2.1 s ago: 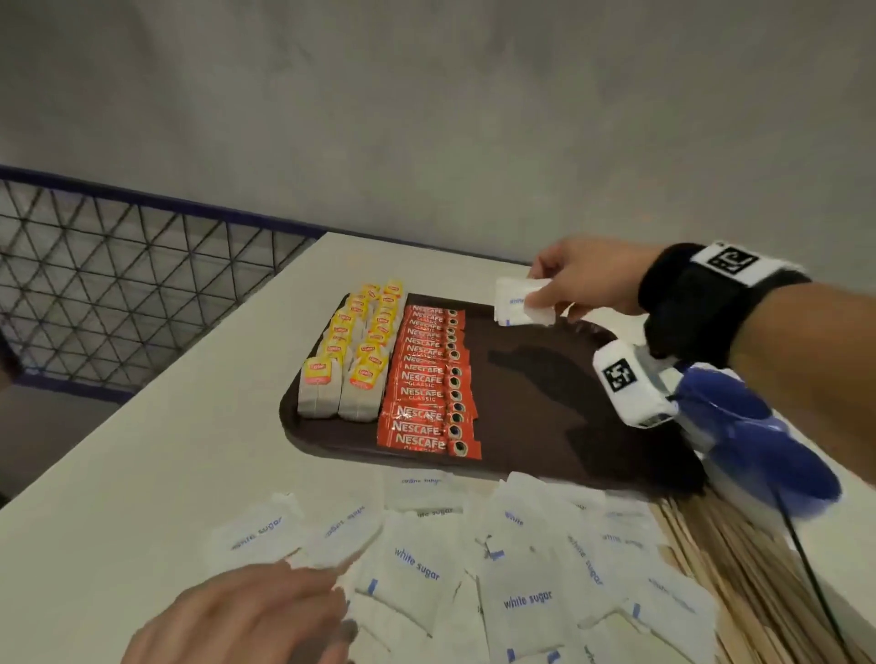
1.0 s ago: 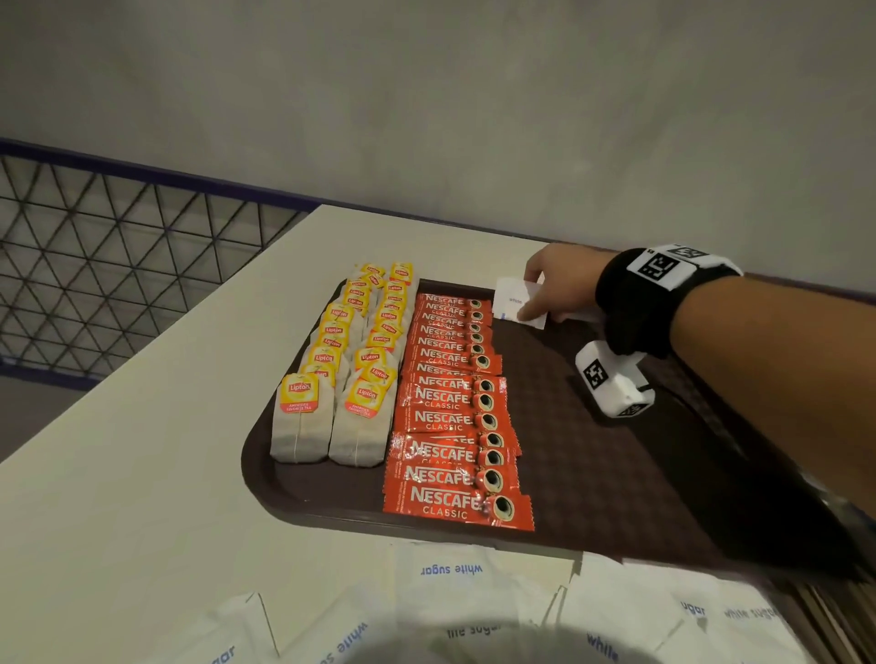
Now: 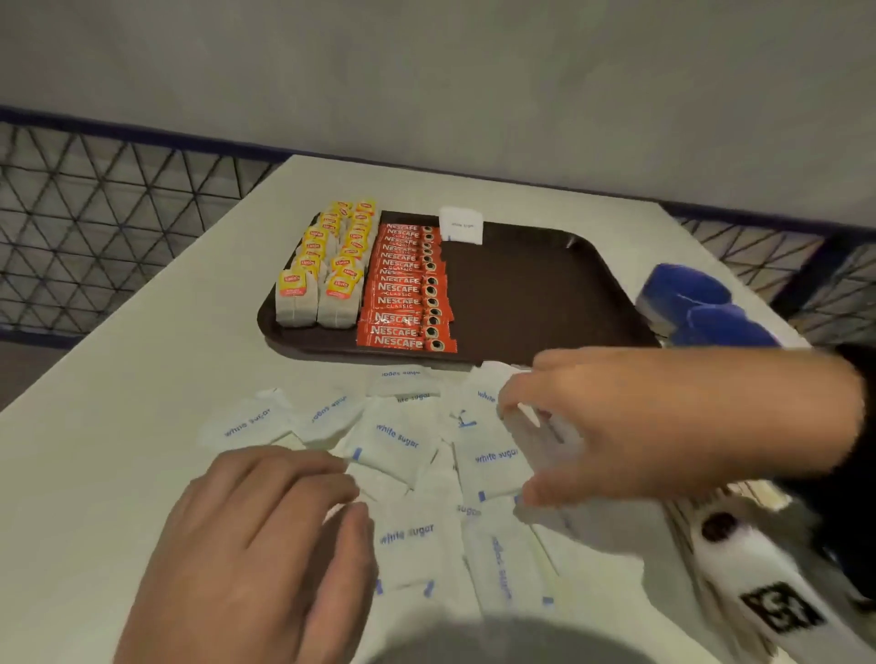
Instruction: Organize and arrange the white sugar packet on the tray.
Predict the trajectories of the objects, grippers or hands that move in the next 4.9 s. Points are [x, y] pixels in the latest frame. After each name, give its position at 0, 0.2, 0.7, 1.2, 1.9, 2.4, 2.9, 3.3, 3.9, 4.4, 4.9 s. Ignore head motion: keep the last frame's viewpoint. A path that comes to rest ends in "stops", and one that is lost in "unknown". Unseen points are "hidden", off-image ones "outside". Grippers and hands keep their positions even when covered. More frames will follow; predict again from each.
small stack of white sugar packets: [494, 460] [498, 463] [573, 460] [549, 539] [533, 541] [511, 550] [496, 553] [499, 561] [533, 283] hidden hidden

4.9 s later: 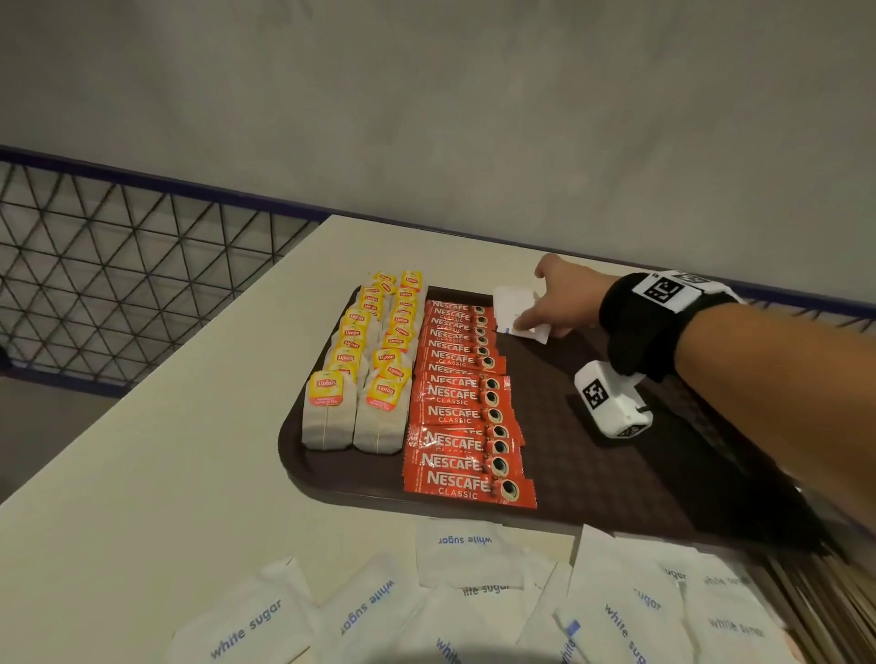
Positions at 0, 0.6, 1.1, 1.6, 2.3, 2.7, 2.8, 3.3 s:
small stack of white sugar packets: [627, 602] [627, 602] [627, 602] [604, 582] outside outside outside outside

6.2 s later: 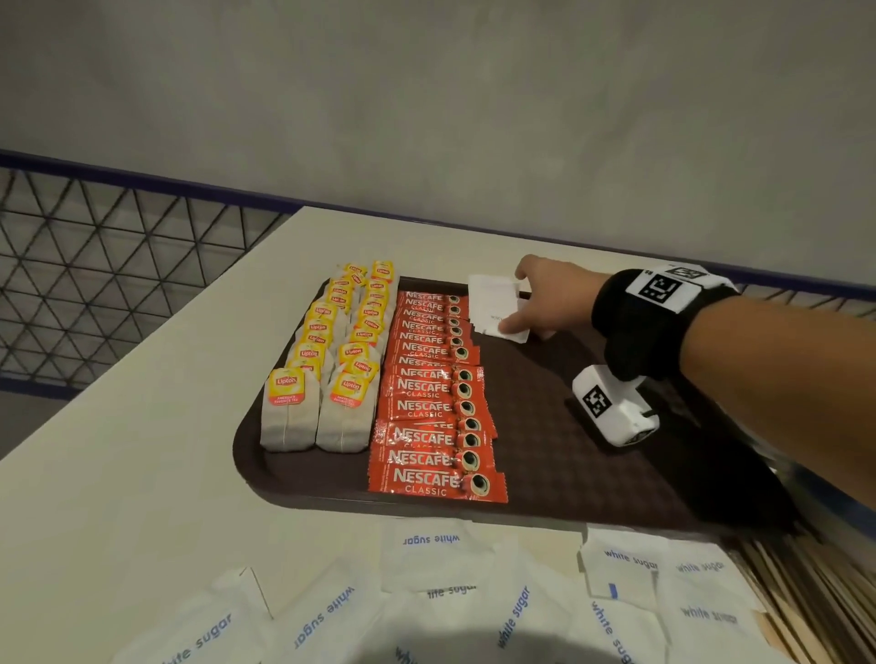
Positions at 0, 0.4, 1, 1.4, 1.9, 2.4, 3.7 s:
small stack of white sugar packets: [516, 609] [516, 609] [516, 609] [534, 605] outside outside outside

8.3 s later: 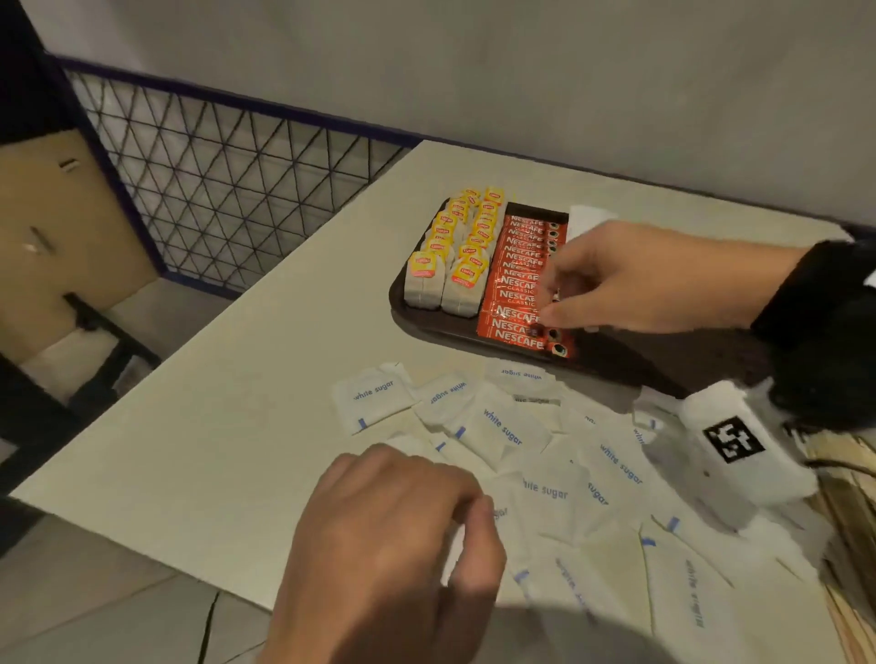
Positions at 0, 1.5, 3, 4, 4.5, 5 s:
small stack of white sugar packets: hidden [591, 571] [581, 533] [620, 512] [695, 450] hidden

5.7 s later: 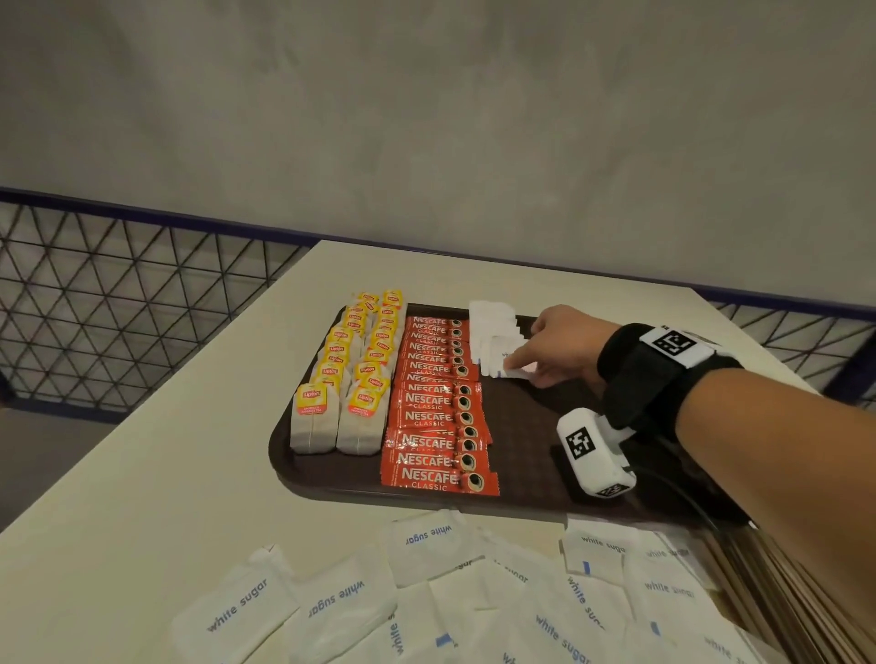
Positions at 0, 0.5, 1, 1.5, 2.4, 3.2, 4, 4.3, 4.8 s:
small stack of white sugar packets: [237, 609] [237, 609] [237, 609] [280, 587] outside outside outside outside outside

